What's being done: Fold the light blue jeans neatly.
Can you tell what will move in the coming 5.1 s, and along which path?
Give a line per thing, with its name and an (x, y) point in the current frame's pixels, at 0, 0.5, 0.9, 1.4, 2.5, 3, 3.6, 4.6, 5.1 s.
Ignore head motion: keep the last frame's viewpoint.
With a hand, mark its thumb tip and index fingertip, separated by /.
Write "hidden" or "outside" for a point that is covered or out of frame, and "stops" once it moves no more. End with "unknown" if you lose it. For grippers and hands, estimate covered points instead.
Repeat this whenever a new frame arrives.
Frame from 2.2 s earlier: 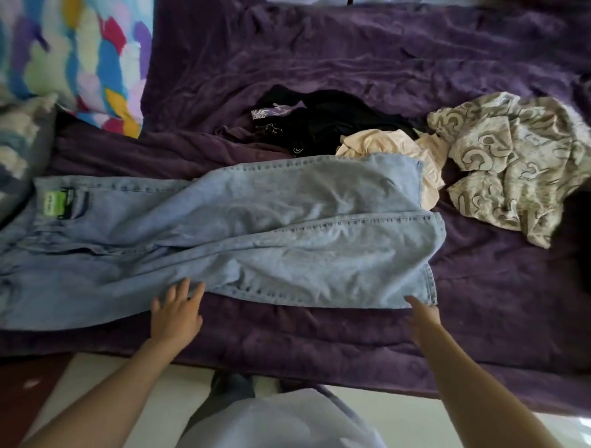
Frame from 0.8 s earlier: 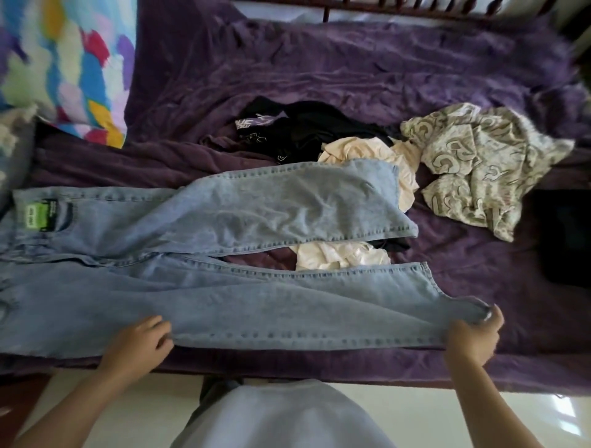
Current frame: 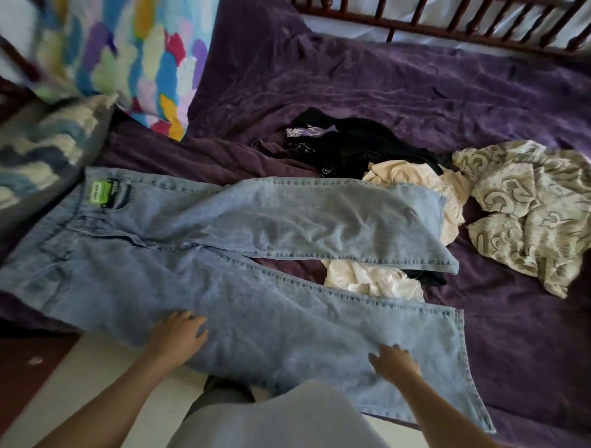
light blue jeans: (231, 272) (224, 261) (222, 267) (216, 249) (191, 265) (226, 295) (243, 297) (269, 299) (256, 311)
left hand: (208, 324)/(206, 312) (129, 236)/(131, 237) (99, 183)/(89, 185) (79, 154)/(76, 156) outside (143, 303)/(151, 268) (299, 303)/(292, 289) (303, 338)/(315, 332) (292, 376)/(297, 379)
right hand: (370, 352)/(377, 349) (243, 250)/(251, 243) (187, 219)/(196, 212) (210, 211)/(222, 207) (227, 307)/(219, 290) (231, 327)/(222, 310) (386, 294)/(382, 269) (509, 338)/(503, 326) (499, 416)/(497, 397)

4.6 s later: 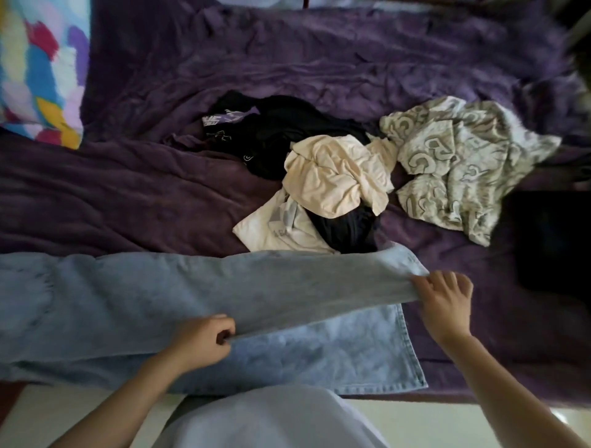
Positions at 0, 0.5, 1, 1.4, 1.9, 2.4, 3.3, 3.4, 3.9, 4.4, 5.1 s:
light blue jeans: (185, 309) (181, 322) (177, 326) (167, 322) (143, 332) (84, 342) outside outside outside outside outside
left hand: (227, 342)/(240, 333) (223, 381)/(226, 385) (207, 378)/(220, 367) (90, 359)/(68, 367) (41, 380)/(45, 373) (65, 349)/(73, 331) outside outside outside outside outside
right hand: (426, 300)/(423, 290) (431, 373)/(430, 355) (410, 366)/(422, 370) (408, 367)/(414, 369) (388, 355)/(396, 362) (118, 240)/(113, 254) (6, 320)/(44, 292) (116, 332)/(155, 312) (133, 340)/(118, 351) outside outside

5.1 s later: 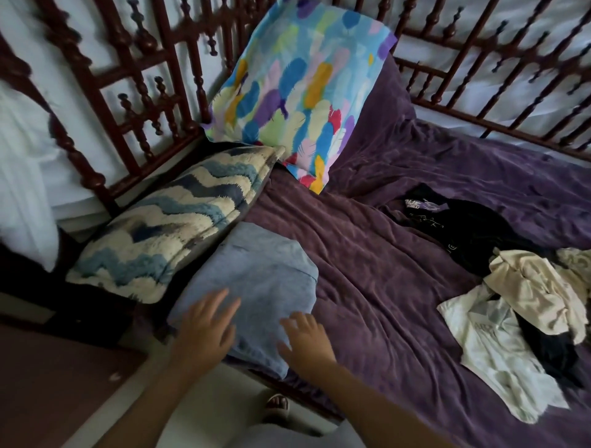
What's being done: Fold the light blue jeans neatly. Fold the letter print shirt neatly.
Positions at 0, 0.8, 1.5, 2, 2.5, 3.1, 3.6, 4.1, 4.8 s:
light blue jeans: (251, 291) (284, 275) outside outside outside outside outside stops
left hand: (231, 312)/(233, 300) (244, 323)/(258, 289) outside outside outside outside outside outside outside
right hand: (278, 338)/(280, 315) (333, 313)/(328, 294) outside outside outside outside outside outside outside

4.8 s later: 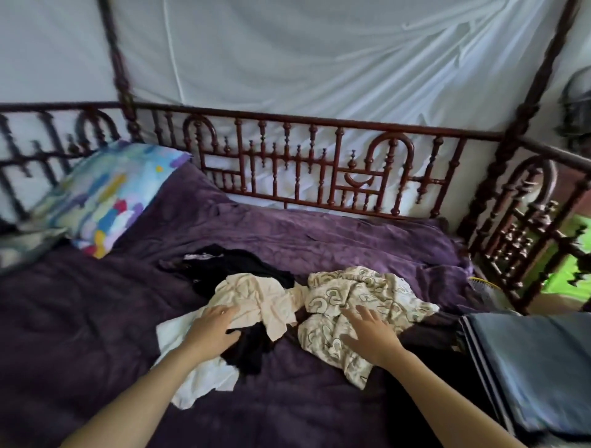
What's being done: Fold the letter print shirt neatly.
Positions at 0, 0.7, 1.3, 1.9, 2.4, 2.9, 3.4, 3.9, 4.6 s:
beige letter print shirt: (360, 309) (360, 309) (360, 309) (356, 316) (327, 306) (252, 277) (204, 175) (164, 136) (169, 160)
left hand: (240, 327)/(240, 301) (105, 399)/(104, 375) (223, 344)/(224, 334) (257, 345)/(257, 340) (280, 325)/(288, 297) (217, 177)/(217, 174) (109, 17)/(120, 23) outside (32, 16)/(91, 30)
right hand: (339, 333)/(338, 304) (213, 389)/(218, 361) (325, 354)/(337, 344) (346, 369)/(348, 367) (315, 300)/(322, 299) (247, 136)/(245, 129) outside outside outside

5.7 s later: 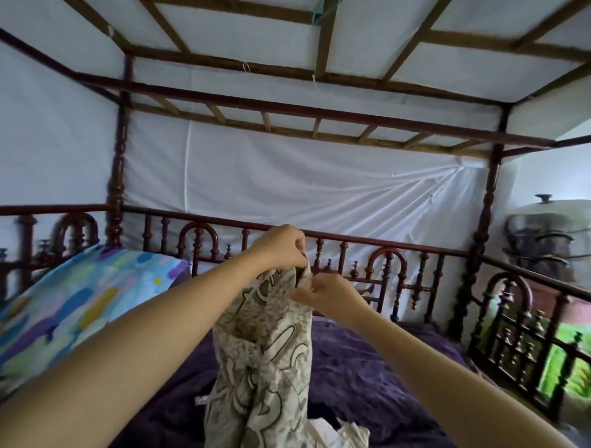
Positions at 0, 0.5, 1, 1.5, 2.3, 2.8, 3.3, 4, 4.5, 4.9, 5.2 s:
beige letter print shirt: (263, 365) (330, 353) (389, 337) outside outside outside outside outside outside outside outside
left hand: (301, 259)/(303, 257) (293, 311)/(272, 267) (331, 301)/(329, 300) (270, 336)/(271, 353) outside outside outside outside outside outside outside
right hand: (287, 289)/(320, 301) (351, 213)/(359, 228) (457, 185)/(459, 201) (419, 357)/(423, 371) outside outside outside outside outside outside outside

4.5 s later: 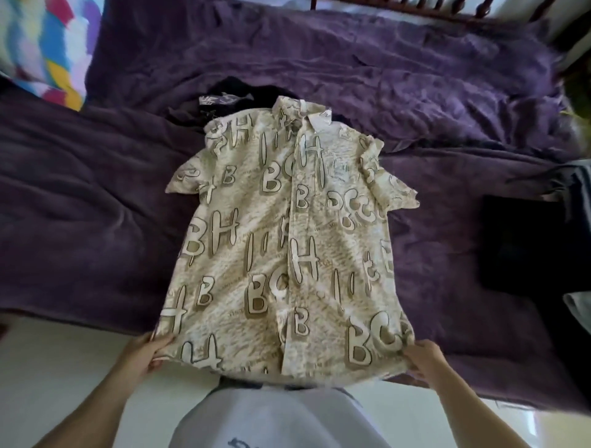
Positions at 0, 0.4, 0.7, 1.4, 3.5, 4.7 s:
beige letter print shirt: (288, 245) (292, 249) (292, 249) (302, 239) (276, 242) (295, 230)
left hand: (173, 339)/(174, 337) (191, 308)/(180, 304) (251, 261)/(240, 252) (278, 232)/(267, 225) (158, 145)/(165, 148) (229, 141)/(231, 141)
right hand: (402, 356)/(405, 356) (391, 305)/(404, 299) (384, 248)/(387, 236) (448, 171)/(461, 168) (287, 223)/(300, 199) (404, 206)/(416, 202)

